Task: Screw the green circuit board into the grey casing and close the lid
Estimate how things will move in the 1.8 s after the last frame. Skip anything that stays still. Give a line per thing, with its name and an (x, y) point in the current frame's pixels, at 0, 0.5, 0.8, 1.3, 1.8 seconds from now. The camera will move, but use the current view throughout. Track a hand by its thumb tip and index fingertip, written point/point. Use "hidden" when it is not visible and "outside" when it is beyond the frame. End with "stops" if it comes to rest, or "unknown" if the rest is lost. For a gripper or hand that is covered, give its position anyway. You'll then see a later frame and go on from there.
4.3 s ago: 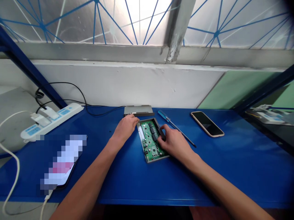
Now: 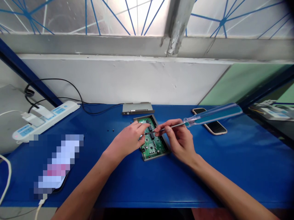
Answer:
blue-handled screwdriver: (189, 122) (189, 120) (189, 115) (164, 85) (160, 92)
left hand: (143, 135)/(150, 126) (144, 134)/(151, 126) (146, 135)/(153, 126) (142, 127)/(143, 118) (143, 128)/(144, 120)
right hand: (166, 128)/(162, 130) (166, 127)/(163, 128) (165, 123)/(161, 126) (152, 95)/(154, 103) (151, 101)/(153, 107)

